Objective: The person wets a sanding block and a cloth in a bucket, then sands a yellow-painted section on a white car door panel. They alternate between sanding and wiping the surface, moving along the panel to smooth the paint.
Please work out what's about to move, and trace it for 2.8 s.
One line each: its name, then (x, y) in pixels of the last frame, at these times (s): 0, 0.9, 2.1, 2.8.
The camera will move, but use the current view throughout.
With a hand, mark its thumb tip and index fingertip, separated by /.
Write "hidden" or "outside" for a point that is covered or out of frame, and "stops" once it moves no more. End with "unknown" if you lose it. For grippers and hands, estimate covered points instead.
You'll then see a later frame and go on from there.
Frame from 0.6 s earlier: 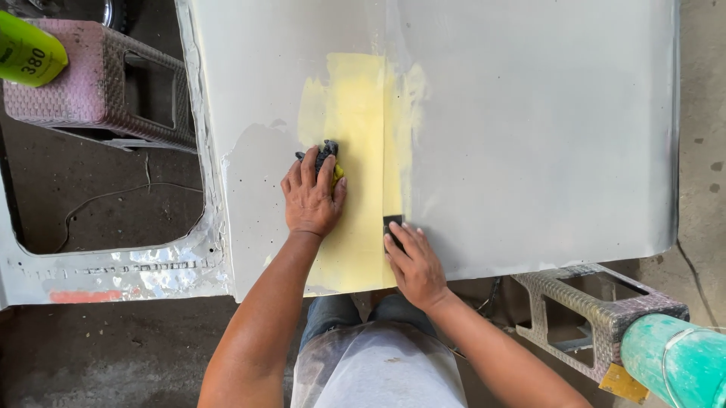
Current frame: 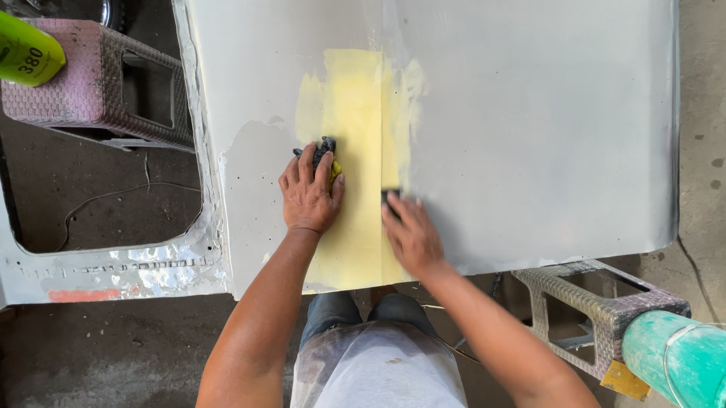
black sanding block: (390, 198) (389, 220) (392, 197) (390, 200)
dark gray and yellow cloth: (322, 155) (322, 157) (323, 184) (320, 190)
left hand: (340, 178)/(329, 154) (340, 178)/(329, 153) (334, 206)/(329, 183) (334, 212)/(327, 189)
right hand: (382, 232)/(382, 213) (386, 247)/(383, 228) (385, 228)/(384, 207) (385, 230)/(382, 211)

